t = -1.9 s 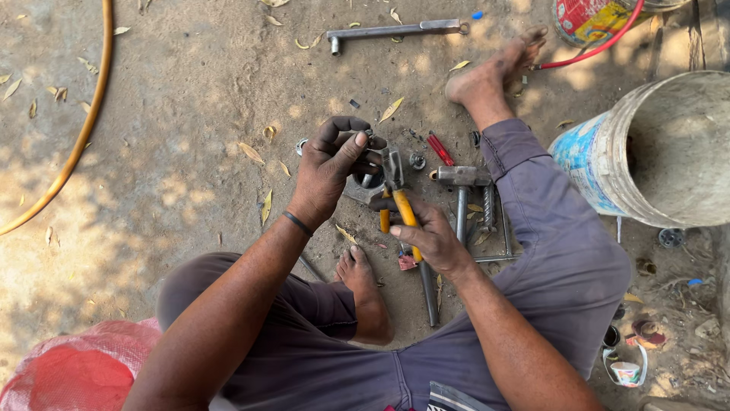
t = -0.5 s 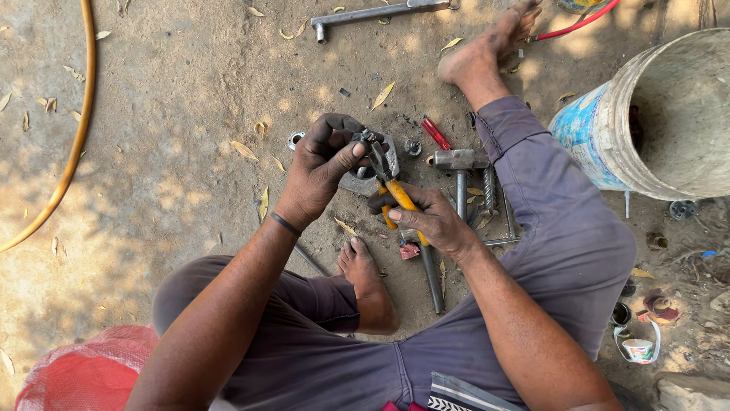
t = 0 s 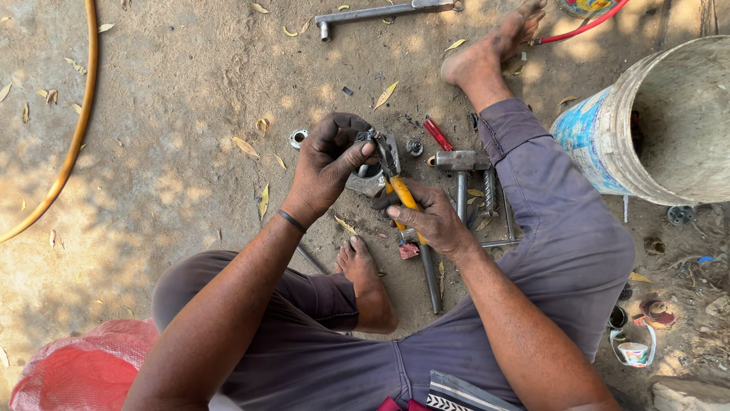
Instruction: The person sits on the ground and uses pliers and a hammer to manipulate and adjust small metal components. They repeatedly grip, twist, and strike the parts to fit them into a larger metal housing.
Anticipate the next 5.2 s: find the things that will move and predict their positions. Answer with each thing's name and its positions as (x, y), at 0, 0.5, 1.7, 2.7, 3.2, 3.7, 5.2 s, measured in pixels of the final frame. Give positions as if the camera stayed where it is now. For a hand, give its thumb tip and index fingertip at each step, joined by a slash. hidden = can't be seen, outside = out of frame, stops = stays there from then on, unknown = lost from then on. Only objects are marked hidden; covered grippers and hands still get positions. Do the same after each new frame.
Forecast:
right hand: (385, 210)/(383, 203) (391, 217)/(380, 209) (397, 213)/(385, 200) (395, 210)/(385, 202) (392, 209)/(402, 195) (389, 210)/(402, 201) (389, 209)/(398, 192)

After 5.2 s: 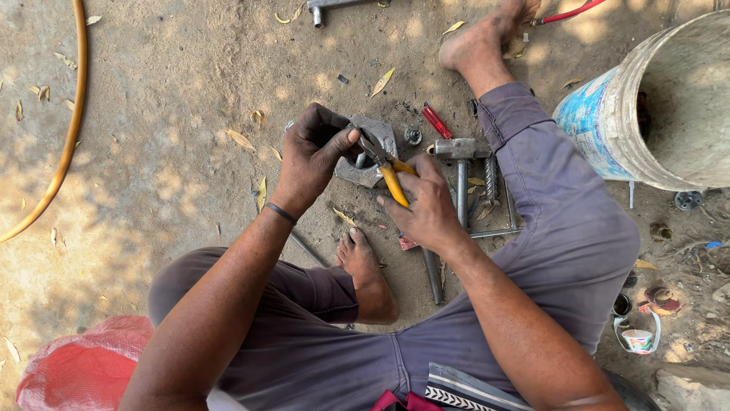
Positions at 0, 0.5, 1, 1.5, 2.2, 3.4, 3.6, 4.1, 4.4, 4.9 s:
yellow-handled pliers: (388, 167) (383, 176) (388, 166) (382, 178) (385, 172) (386, 170) (386, 177) (380, 180) stops
right hand: (381, 202)/(391, 184) (382, 206)/(373, 195) (379, 202)/(388, 186) (374, 212)/(378, 200) (377, 209)/(384, 192) (378, 207)/(387, 194) (379, 208)/(380, 189) (380, 207)/(366, 198) (375, 205)/(380, 193) (377, 212)/(368, 200)

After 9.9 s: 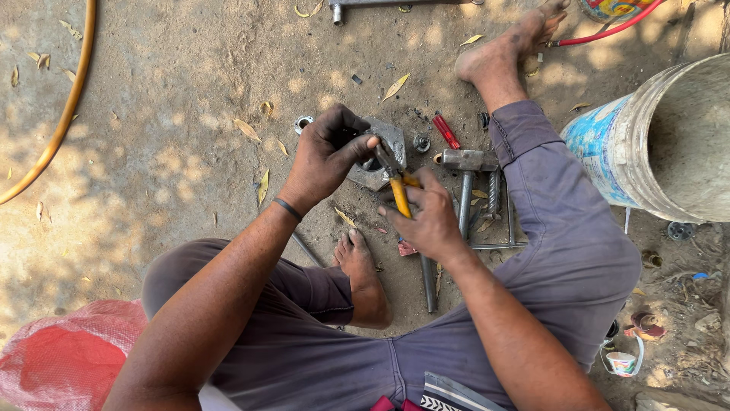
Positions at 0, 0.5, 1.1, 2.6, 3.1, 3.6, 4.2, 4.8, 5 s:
yellow-handled pliers: (397, 179) (394, 181) (393, 185) (393, 184) (393, 181) (392, 177) (413, 169) (409, 158) (417, 161)
dark metal gear assembly: (367, 136) (371, 134) (365, 134) (370, 132) (367, 134) (362, 131) (359, 113) (349, 130) (344, 126)
left hand: (373, 142)/(365, 134) (371, 136)/(370, 129) (365, 134)/(365, 128) (369, 136)/(369, 126) (371, 138)/(367, 129) (366, 131)/(358, 127) (375, 115)/(377, 100) (365, 124)/(361, 127) (361, 124)/(363, 123)
right hand: (385, 214)/(390, 202) (391, 213)/(381, 202) (387, 215)/(380, 204) (401, 207)/(378, 204) (391, 211)/(384, 211) (381, 207)/(389, 196) (409, 199)/(411, 199) (398, 189)/(407, 180) (406, 192)/(411, 182)

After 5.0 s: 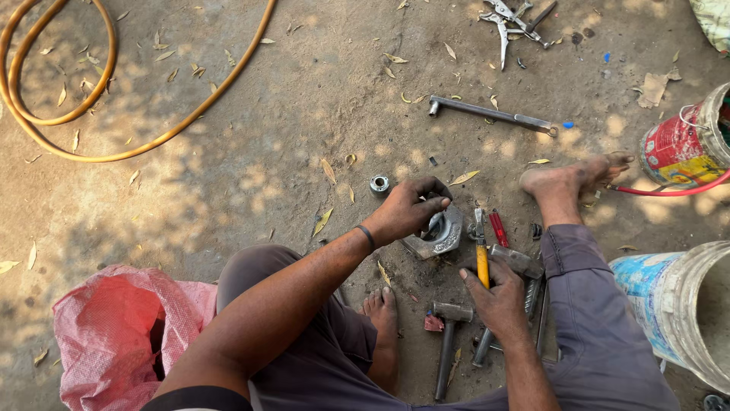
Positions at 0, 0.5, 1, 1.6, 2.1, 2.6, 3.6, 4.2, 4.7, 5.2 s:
yellow-handled pliers: (481, 249) (452, 264) (429, 278) (438, 279) (434, 278) (438, 272) (447, 257) (450, 256) (458, 259) (464, 299)
dark metal gear assembly: (432, 200) (438, 195) (442, 218) (441, 226) (444, 223) (447, 217) (452, 206) (426, 194) (436, 206) (447, 239)
left hand: (449, 203)/(448, 202) (437, 174)/(457, 189) (446, 202)/(463, 222) (460, 209)/(455, 233) (463, 200)/(446, 227) (455, 198)/(430, 224) (466, 219)/(458, 195) (424, 165)/(428, 180) (432, 181)/(441, 200) (457, 225)/(451, 232)
right hand: (464, 273)/(470, 265) (458, 302)/(446, 288) (470, 318)/(434, 300) (480, 306)/(458, 318) (461, 305)/(448, 315) (433, 298)/(442, 287) (434, 282)/(433, 278) (444, 275)/(455, 271) (445, 276)/(457, 287) (450, 256)/(464, 251)

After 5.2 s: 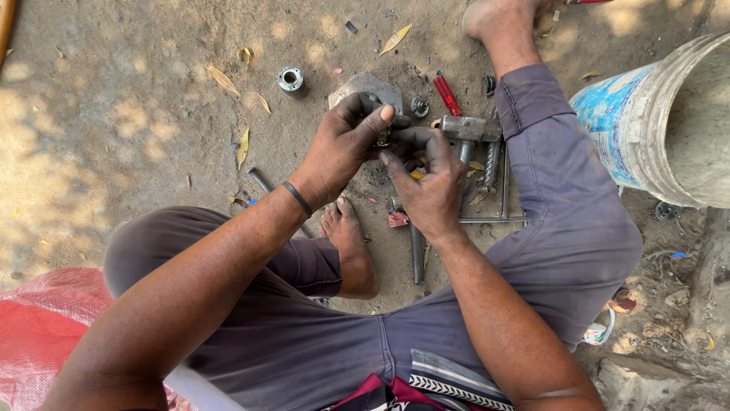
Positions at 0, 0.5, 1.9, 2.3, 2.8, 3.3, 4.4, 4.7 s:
dark metal gear assembly: (380, 131) (391, 140) (682, 300) outside hidden hidden hidden hidden
small metal clip: (386, 143) (401, 144) hidden hidden (459, 140) (401, 128) (415, 143) (417, 144)
left hand: (387, 109)/(384, 120) (398, 122)/(384, 128) (674, 302)/(692, 294) outside (429, 154)/(428, 137) (394, 136)/(392, 129) (412, 147)/(407, 138) (412, 147)/(407, 141)
right hand: (389, 151)/(405, 140) (400, 154)/(409, 155) (508, 128)/(493, 145) (503, 137)/(487, 131) (467, 145)/(458, 141) (410, 140)/(410, 127) (426, 144)/(420, 149) (425, 141)/(417, 149)

